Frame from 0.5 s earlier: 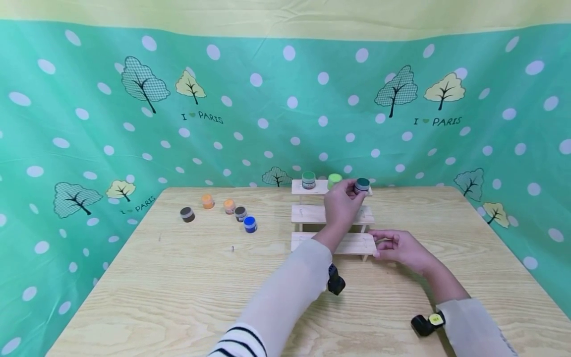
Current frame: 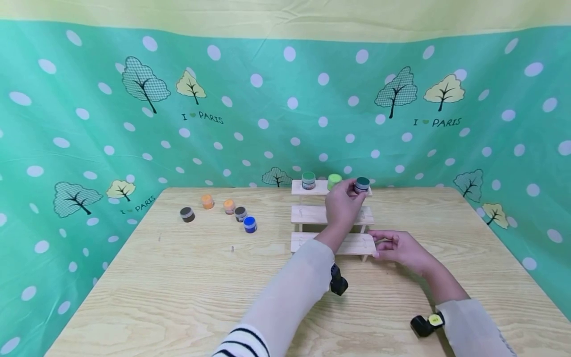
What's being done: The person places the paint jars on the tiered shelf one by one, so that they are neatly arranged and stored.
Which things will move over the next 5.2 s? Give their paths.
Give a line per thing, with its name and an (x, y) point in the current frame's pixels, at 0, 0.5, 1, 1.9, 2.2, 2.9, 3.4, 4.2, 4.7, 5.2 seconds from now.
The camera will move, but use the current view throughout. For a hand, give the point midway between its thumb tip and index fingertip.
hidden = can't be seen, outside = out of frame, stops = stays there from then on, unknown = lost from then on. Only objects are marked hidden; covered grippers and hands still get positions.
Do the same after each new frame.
left hand: (360, 187) (359, 190) (347, 197) (325, 209) (317, 211) (294, 218) (280, 220) (252, 220) (237, 217) (222, 215)

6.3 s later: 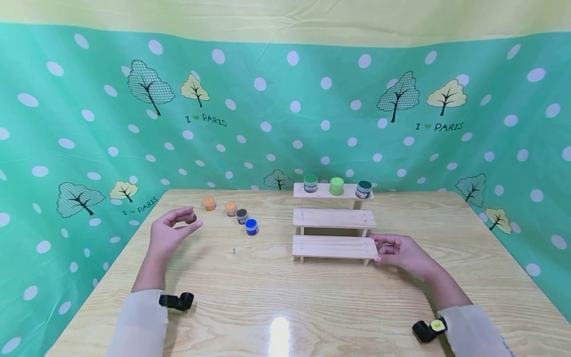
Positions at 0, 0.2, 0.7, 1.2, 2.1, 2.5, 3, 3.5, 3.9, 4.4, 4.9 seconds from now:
dark brown paint jar: (189, 217) (189, 217) (189, 217) (189, 217) (189, 215) (191, 216) (198, 216) (211, 219) (219, 221) (229, 220) (241, 217)
left hand: (191, 215) (186, 215) (183, 215) (181, 214) (184, 216) (187, 216) (192, 217) (205, 219) (215, 221) (224, 222) (237, 220)

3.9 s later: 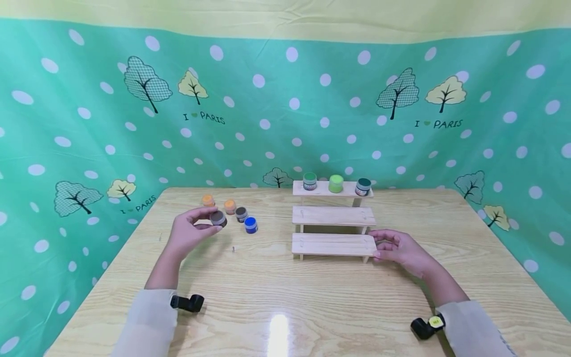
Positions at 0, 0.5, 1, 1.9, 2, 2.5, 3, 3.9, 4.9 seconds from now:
dark brown paint jar: (219, 219) (228, 218) (241, 216) (273, 214) (278, 214) (293, 213) (305, 211) stops
left hand: (214, 220) (224, 221) (237, 218) (271, 216) (275, 216) (291, 214) (304, 213) (307, 212) (284, 214)

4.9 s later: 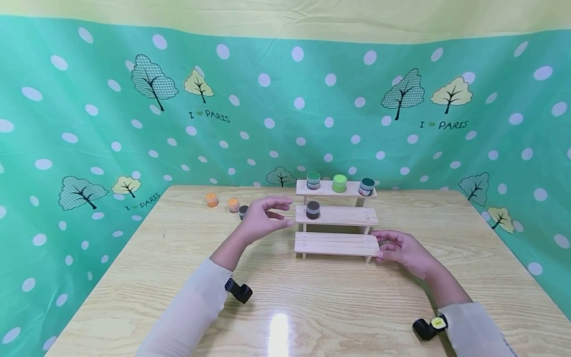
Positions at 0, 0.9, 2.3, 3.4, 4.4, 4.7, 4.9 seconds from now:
left hand: (288, 213) (251, 214) (235, 214) (240, 213) (232, 215) stops

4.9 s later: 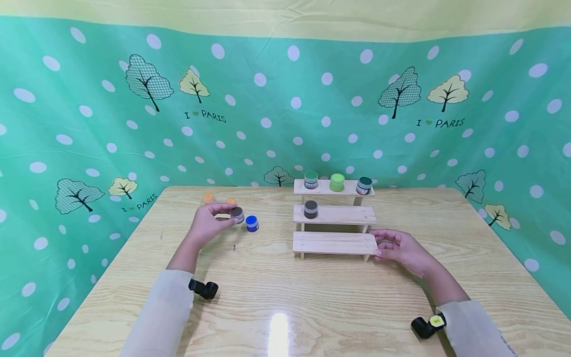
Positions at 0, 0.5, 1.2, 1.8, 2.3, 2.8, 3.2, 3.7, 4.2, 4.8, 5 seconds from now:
dark brown paint jar: (237, 214) (245, 216) (263, 220) (289, 225) (310, 227) (328, 224) (333, 220) (336, 213) stops
left hand: (232, 214) (241, 216) (259, 221) (286, 226) (308, 226) (325, 224) (331, 221) (333, 214) (335, 210) (334, 218) (329, 218)

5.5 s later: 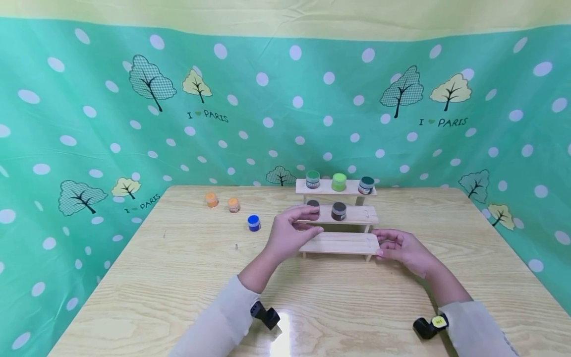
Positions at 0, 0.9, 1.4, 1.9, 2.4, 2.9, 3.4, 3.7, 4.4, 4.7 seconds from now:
left hand: (317, 220) (285, 216) (266, 214) (250, 217) (240, 218) (240, 221) (245, 223) (248, 224) stops

